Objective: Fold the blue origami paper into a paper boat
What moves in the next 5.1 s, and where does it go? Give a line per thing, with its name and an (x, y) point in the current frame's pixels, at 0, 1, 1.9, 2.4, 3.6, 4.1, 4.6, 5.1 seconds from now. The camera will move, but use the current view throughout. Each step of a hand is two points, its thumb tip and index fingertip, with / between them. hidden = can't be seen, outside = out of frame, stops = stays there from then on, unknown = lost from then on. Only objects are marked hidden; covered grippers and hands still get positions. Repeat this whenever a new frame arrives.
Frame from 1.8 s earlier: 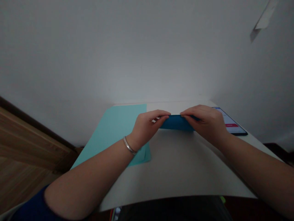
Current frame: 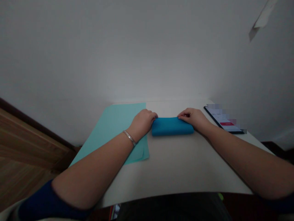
left hand: (155, 119)/(157, 118) (159, 122)/(156, 123) (164, 129)/(155, 122) (162, 124)/(155, 122) (169, 139)/(157, 122) (171, 135)/(156, 122) (163, 139)/(157, 121) (156, 141)/(159, 122)
right hand: (181, 117)/(178, 118) (179, 118)/(177, 118) (170, 130)/(176, 125) (171, 123)/(175, 123) (173, 136)/(175, 121) (172, 135)/(174, 120) (178, 137)/(176, 121) (186, 138)/(181, 123)

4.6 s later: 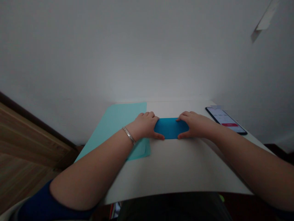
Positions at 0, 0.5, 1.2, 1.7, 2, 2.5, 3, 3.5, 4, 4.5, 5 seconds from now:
blue origami paper: (172, 128) (173, 129) (167, 127) (169, 119) stops
left hand: (164, 139)/(158, 121) (156, 141)/(160, 121) (166, 140)/(159, 121) (167, 130)/(161, 130) (166, 127)/(162, 128) (166, 125)/(163, 126) (162, 121)/(159, 123) (161, 121)/(157, 123) (165, 122)/(166, 121) (165, 124)/(165, 123) (157, 121)/(159, 121)
right hand: (178, 137)/(177, 121) (187, 138)/(182, 123) (174, 137)/(170, 131) (172, 128)/(172, 130) (172, 125)/(173, 126) (176, 123)/(176, 125) (184, 119)/(182, 119) (187, 117)/(184, 116) (175, 120)/(176, 120) (171, 123)/(172, 126) (177, 121)/(177, 122)

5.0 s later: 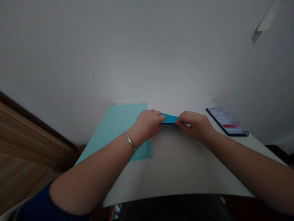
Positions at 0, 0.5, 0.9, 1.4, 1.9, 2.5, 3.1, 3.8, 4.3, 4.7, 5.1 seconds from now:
blue origami paper: (170, 120) (170, 120) (169, 120) (168, 119) (169, 118) (166, 117) (175, 109) (172, 125) stops
left hand: (158, 123)/(160, 123) (154, 123)/(155, 122) (152, 123)/(153, 122) (152, 123)/(151, 122) (155, 115)/(154, 120) (157, 119)/(153, 123) (162, 115)/(159, 113) (163, 135)/(161, 128) (164, 135)/(163, 129) (163, 133)/(163, 131) (162, 128)/(162, 120)
right hand: (178, 123)/(178, 125) (181, 122)/(182, 124) (183, 121)/(183, 123) (184, 123)/(183, 124) (184, 123)/(183, 124) (187, 124)/(185, 125) (185, 117)/(187, 97) (181, 128)/(176, 125) (182, 130)/(176, 125) (183, 130)/(177, 125) (180, 127)/(174, 108)

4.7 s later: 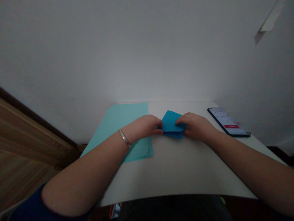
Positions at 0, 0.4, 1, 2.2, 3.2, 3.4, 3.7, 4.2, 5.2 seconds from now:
blue origami paper: (173, 125) (172, 123) (167, 119) (170, 120) (169, 122) (169, 122) (169, 122) (169, 122) (168, 119)
left hand: (162, 132)/(162, 130) (161, 127)/(161, 119) (157, 118)/(155, 107) (166, 135)/(170, 123) (165, 138)/(168, 124) (165, 136)/(169, 124) (168, 131)/(167, 125) (168, 134)/(167, 124) (168, 134)/(173, 123)
right hand: (183, 129)/(176, 125) (180, 126)/(173, 107) (179, 130)/(173, 129) (193, 132)/(182, 132) (178, 124)/(182, 127) (178, 124)/(184, 127) (178, 124)/(185, 126) (177, 123)/(183, 125) (178, 121)/(177, 121)

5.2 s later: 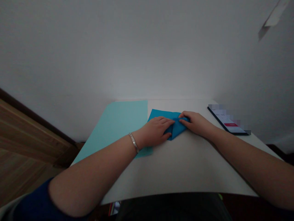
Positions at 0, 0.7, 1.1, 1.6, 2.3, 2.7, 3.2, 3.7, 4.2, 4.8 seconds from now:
blue origami paper: (170, 119) (170, 119) (171, 119) (171, 125) (172, 124) (171, 126) (171, 127) (170, 125) stops
left hand: (171, 134)/(176, 123) (170, 137)/(174, 125) (173, 137)/(173, 123) (173, 138)/(172, 122) (174, 137)/(172, 124) (174, 138)/(173, 122) (174, 138)/(175, 123) (174, 135)/(172, 122) (169, 131)/(169, 119) (170, 132)/(169, 119)
right hand: (180, 121)/(179, 121) (179, 121)/(181, 124) (178, 122)/(179, 124) (177, 121)/(180, 123) (177, 120)/(179, 120) (176, 120)/(179, 120) (177, 120)/(178, 118) (176, 130)/(175, 130) (175, 133)/(172, 136) (173, 136)/(173, 140)

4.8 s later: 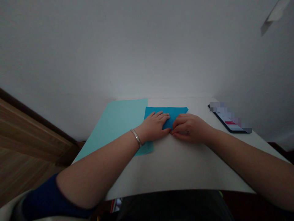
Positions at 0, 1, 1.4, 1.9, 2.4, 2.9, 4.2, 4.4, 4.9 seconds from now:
right hand: (174, 134)/(174, 137) (176, 128)/(176, 131) (179, 123)/(180, 125) (176, 128)/(176, 130) (181, 121)/(181, 121) (186, 115)/(186, 116) (176, 131)/(176, 133) (176, 131)/(177, 132) (185, 117)/(187, 117)

